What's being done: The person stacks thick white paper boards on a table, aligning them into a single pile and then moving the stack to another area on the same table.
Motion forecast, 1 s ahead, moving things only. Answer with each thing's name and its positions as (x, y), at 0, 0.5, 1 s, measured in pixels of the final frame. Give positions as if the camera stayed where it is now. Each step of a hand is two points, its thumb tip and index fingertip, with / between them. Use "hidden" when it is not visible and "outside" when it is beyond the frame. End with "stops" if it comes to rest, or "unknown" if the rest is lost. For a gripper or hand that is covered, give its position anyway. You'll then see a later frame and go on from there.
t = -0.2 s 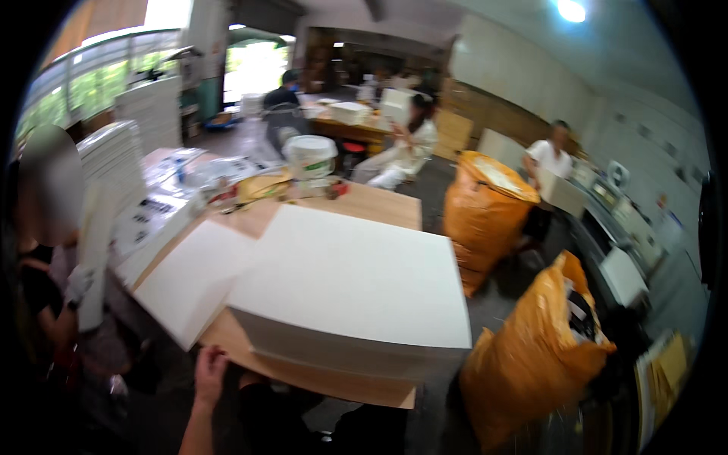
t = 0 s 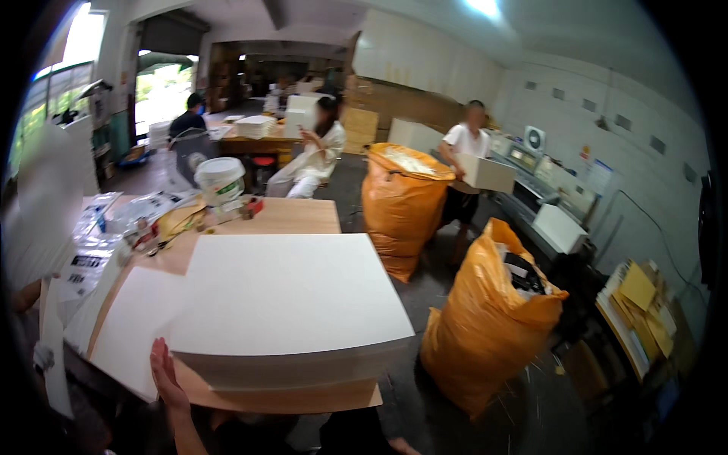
left hand: (150, 357)/(157, 342) (156, 338)/(162, 321) (165, 340)/(171, 327)
right hand: (386, 429)/(384, 437) (407, 324)/(400, 315) (426, 323)/(421, 316)

